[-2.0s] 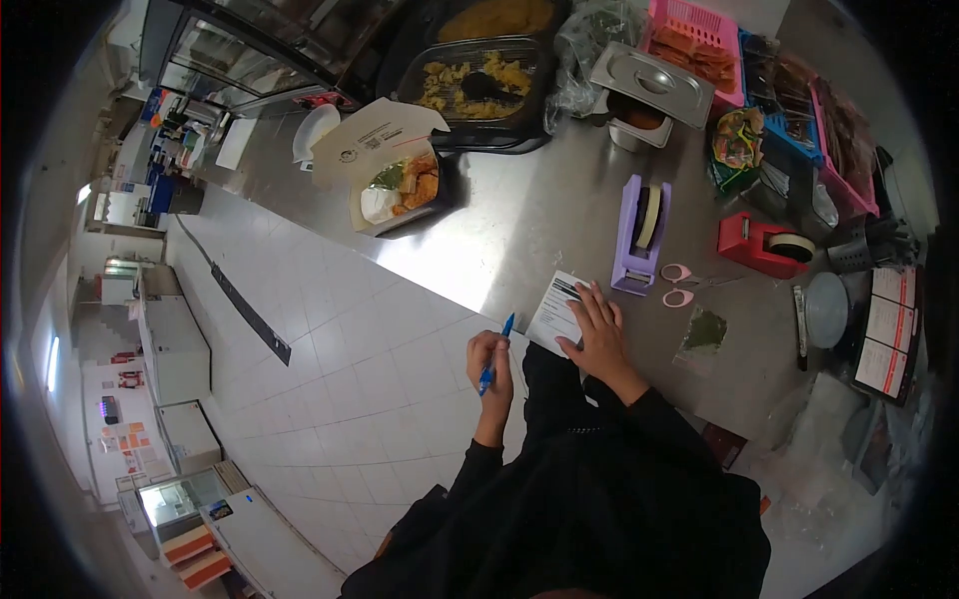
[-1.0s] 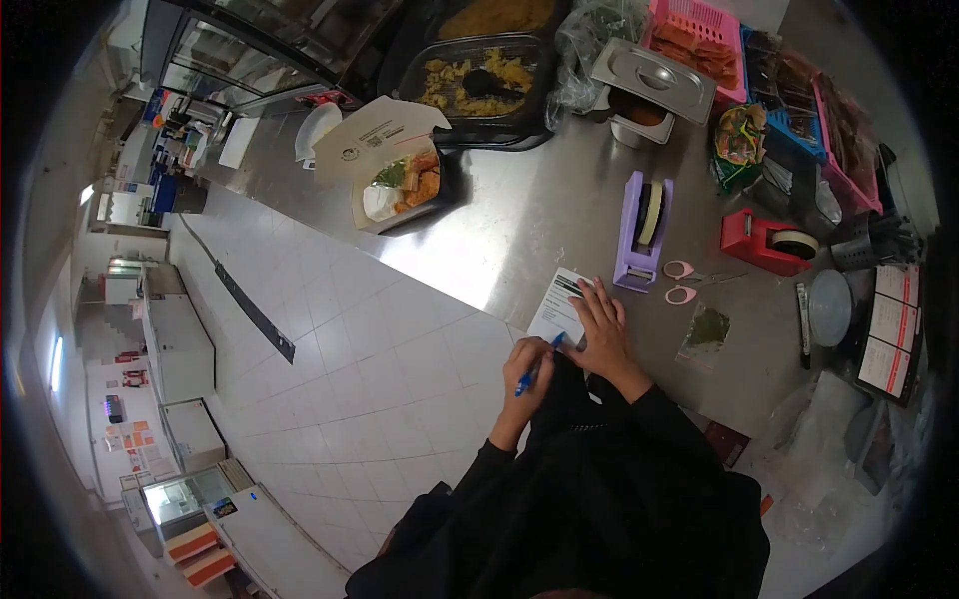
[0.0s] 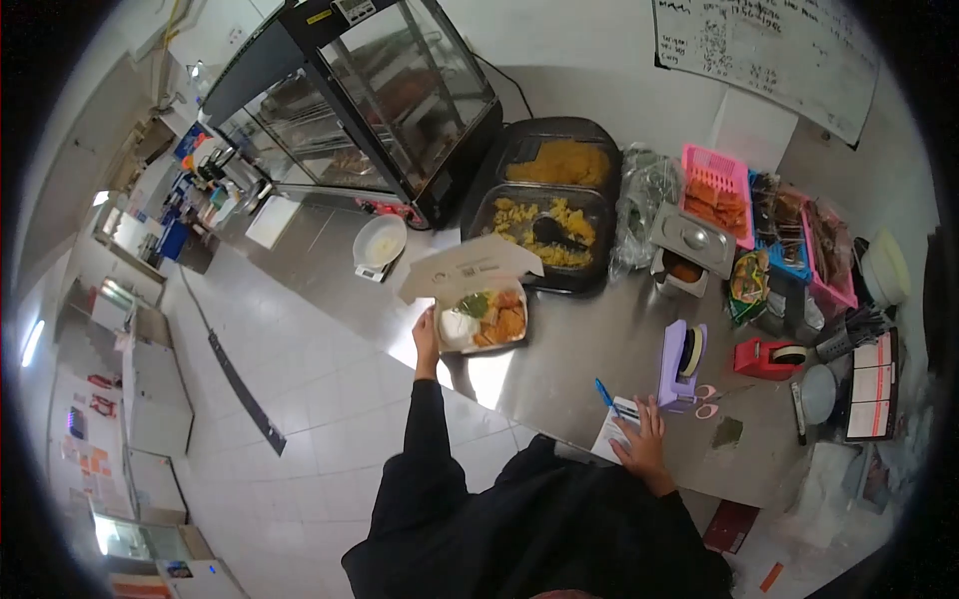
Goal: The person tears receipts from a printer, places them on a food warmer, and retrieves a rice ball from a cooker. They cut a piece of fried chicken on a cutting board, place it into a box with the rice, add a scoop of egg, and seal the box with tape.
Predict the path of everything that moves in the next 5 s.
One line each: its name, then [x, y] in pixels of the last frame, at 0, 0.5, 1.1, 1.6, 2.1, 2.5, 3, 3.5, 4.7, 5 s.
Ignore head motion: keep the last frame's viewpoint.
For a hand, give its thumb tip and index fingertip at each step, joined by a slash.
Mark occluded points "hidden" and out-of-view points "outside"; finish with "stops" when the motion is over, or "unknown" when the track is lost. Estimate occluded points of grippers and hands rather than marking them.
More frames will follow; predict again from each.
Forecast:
blue pen: [610, 401] [610, 401] [610, 401] [610, 401] [610, 401] [610, 401] [610, 401] [610, 401] [608, 392] [600, 366]
orange Mang Katsu food box: [479, 314] [526, 333] [523, 338] [527, 338] [526, 339] [515, 338] [625, 435] [713, 440] stops
left hand: [428, 305]/[436, 302] [470, 283]/[460, 270] [477, 328]/[481, 319] [485, 324]/[486, 308] [489, 356]/[494, 325] [481, 346]/[492, 330] [563, 352]/[575, 344] [682, 409]/[682, 410] [617, 396]/[614, 386] [607, 355]/[606, 350]
right hand: [613, 437]/[617, 416] [589, 296]/[602, 280] [566, 356]/[558, 349] [568, 345]/[573, 322] [546, 373]/[551, 335] [526, 378]/[532, 320] [620, 473]/[650, 422] [707, 473]/[734, 431] [622, 451]/[631, 424] [617, 438]/[618, 423]

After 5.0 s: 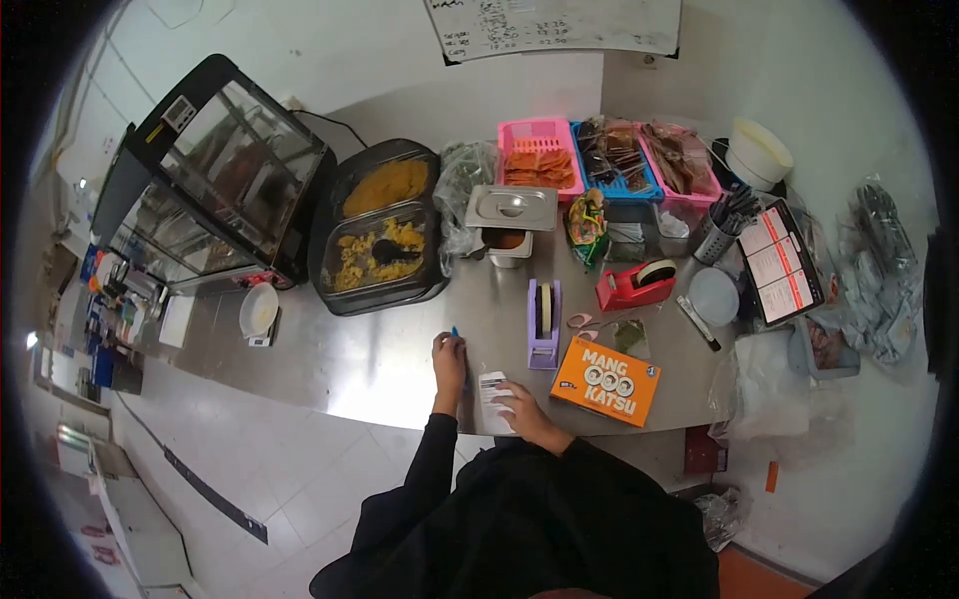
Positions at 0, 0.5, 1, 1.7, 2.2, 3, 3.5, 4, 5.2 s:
white order label: [494, 403] [622, 387] [627, 392] [615, 391] stops
sachet of green seasoning: [629, 335] [629, 335] [629, 335] [642, 323] [592, 361] [585, 365] stops
clear plastic carrier bag: hidden hidden hidden hidden hidden [739, 404] [737, 387] [723, 369] [719, 366]
left hand: [462, 341]/[460, 337] [543, 359]/[546, 362] [618, 380]/[620, 353] [607, 382]/[590, 336] [588, 385]/[595, 366] [746, 387]/[749, 385] [733, 384]/[745, 382] [697, 397]/[699, 386] [680, 374]/[678, 369]
right hand: [498, 412]/[492, 399] [621, 399]/[626, 377] [628, 410]/[632, 386] [652, 323]/[663, 303] [646, 365]/[666, 352] [760, 385]/[757, 383] [769, 394]/[770, 383] [772, 383]/[770, 377] [781, 269]/[794, 253]

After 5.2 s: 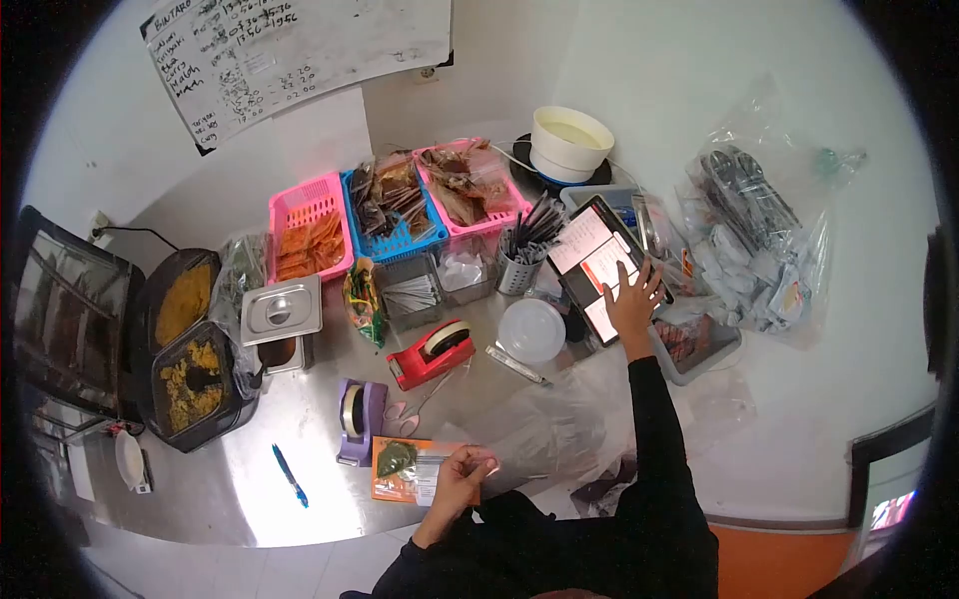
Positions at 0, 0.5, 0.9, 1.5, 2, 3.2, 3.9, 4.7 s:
clear plastic carrier bag: [539, 434] [540, 436] [524, 432] [562, 465] [581, 462] [552, 432] [554, 418] [544, 425]
left hand: [492, 457]/[489, 452] [494, 454]/[492, 448] [527, 460]/[514, 457] [520, 513]/[536, 508] [549, 476]/[540, 432] [528, 465]/[519, 451] [546, 447]/[548, 413] [475, 499]/[492, 461]
right hand: [607, 282]/[621, 259] [584, 312]/[594, 300] [531, 466]/[532, 459] [625, 398]/[626, 413] [600, 455]/[636, 452] [468, 283]/[457, 279] [457, 240]/[441, 230] [541, 458]/[535, 451]

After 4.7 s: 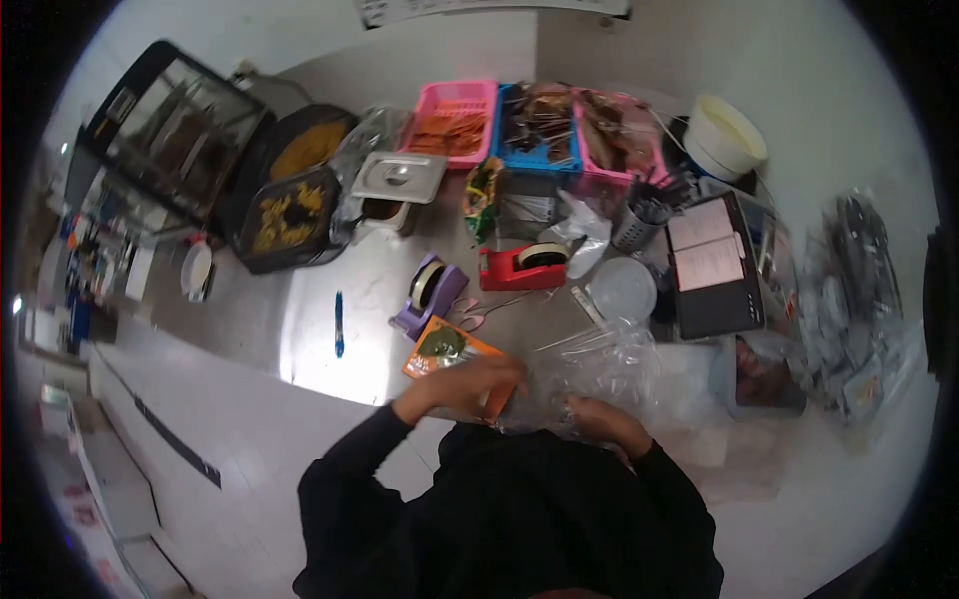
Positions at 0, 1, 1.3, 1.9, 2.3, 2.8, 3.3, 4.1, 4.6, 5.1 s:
white order label: hidden [595, 401] [555, 349] [565, 346] [566, 340] [566, 335] [543, 394] [489, 328] stops
orange Mang Katsu food box: [458, 367] [591, 393] [534, 347] [549, 352] [559, 334] [545, 341] [550, 382] [492, 334] stops
sachet of green seasoning: [442, 346] hidden hidden [518, 364] hidden hidden hidden hidden hidden hidden
clear plastic carrier bag: [592, 382] [592, 374] [529, 355] [549, 357] [533, 362] [532, 357] [503, 368] [501, 363] [493, 364] [501, 376]
left hand: [491, 413]/[526, 383] [583, 424]/[607, 370] [540, 374]/[548, 314] [527, 410]/[528, 359] [525, 391]/[541, 363] [549, 342]/[549, 326] [506, 362]/[523, 341] [513, 358]/[514, 342] [494, 356]/[509, 343] [492, 357]/[498, 341]
right hand: [572, 413]/[571, 403] [676, 366]/[679, 353] [608, 391]/[611, 389] [595, 317]/[605, 300] [538, 390]/[546, 329] [478, 432]/[469, 406] [561, 356]/[533, 361] [510, 209]/[518, 199] [524, 198]/[524, 194] [503, 286]/[497, 270]

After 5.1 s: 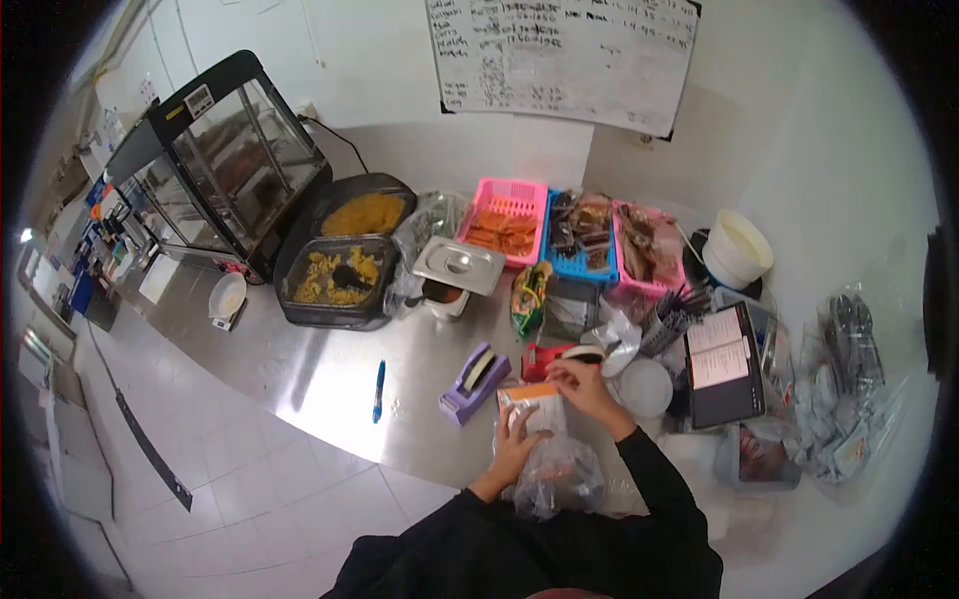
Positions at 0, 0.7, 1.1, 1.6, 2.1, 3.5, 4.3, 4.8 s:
orange Mang Katsu food box: [532, 419] [535, 433] [535, 433] [535, 433] [535, 433] [531, 445] outside outside
sachet of green seasoning: hidden [530, 459] [530, 459] hidden hidden hidden outside hidden
clear plastic carrier bag: [548, 454] [557, 424] [553, 420] [554, 419] [550, 419] [534, 418] outside outside
left hand: [538, 438]/[545, 425] [546, 418]/[545, 400] [538, 418]/[539, 402] [534, 433]/[535, 414] [460, 397]/[459, 401] [415, 377]/[401, 350] outside unknown
right hand: [556, 378]/[553, 364] [555, 434]/[556, 428] [553, 434]/[556, 428] [551, 434]/[555, 430] [473, 449]/[476, 427] [539, 418]/[562, 413] outside outside

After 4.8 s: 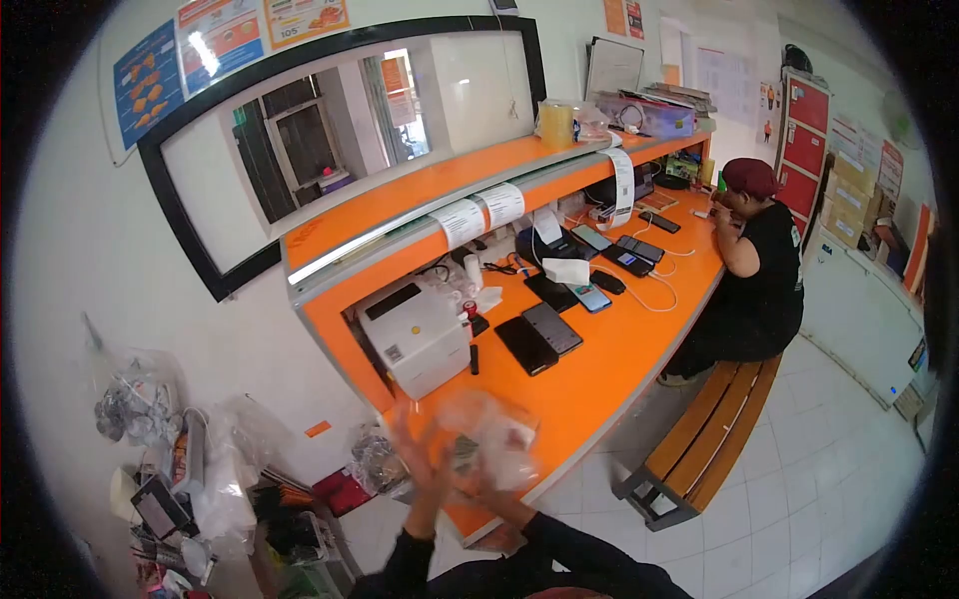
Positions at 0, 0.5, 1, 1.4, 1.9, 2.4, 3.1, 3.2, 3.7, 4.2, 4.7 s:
orange Mang Katsu food box: [482, 464] [508, 445] stops
clear plastic carrier bag: [482, 445] [503, 444] [490, 476] [490, 476] [490, 476] [503, 435] [473, 457] [474, 448] [482, 401] [496, 360] [508, 356]
printed receipt with QR code: [502, 204] [511, 196] [628, 308] [580, 382] [525, 455] [499, 395] [522, 458] [522, 458] [522, 458] hidden hidden
white paper receipt: [547, 226] [547, 226] [547, 226] [547, 226] [547, 226] [547, 226] [547, 226] [547, 226] [547, 226] [552, 228] [566, 260]
left hand: [447, 434]/[422, 407] [512, 204]/[499, 168] [621, 297]/[602, 256] [561, 329]/[546, 283] [483, 419]/[463, 383] [485, 404]/[487, 409] [563, 481]/[571, 484] [549, 489]/[557, 491] [427, 499]/[432, 502] [511, 358]/[503, 362] [559, 267]/[548, 251]
right hand: [463, 461]/[467, 454] [537, 441]/[524, 431] [640, 305]/[630, 296] [589, 367]/[562, 353] [560, 451]/[544, 454] [519, 387]/[500, 384] [475, 460]/[454, 448] [476, 445]/[462, 438] [473, 398]/[463, 398] [549, 234]/[560, 219] [607, 245]/[587, 214]

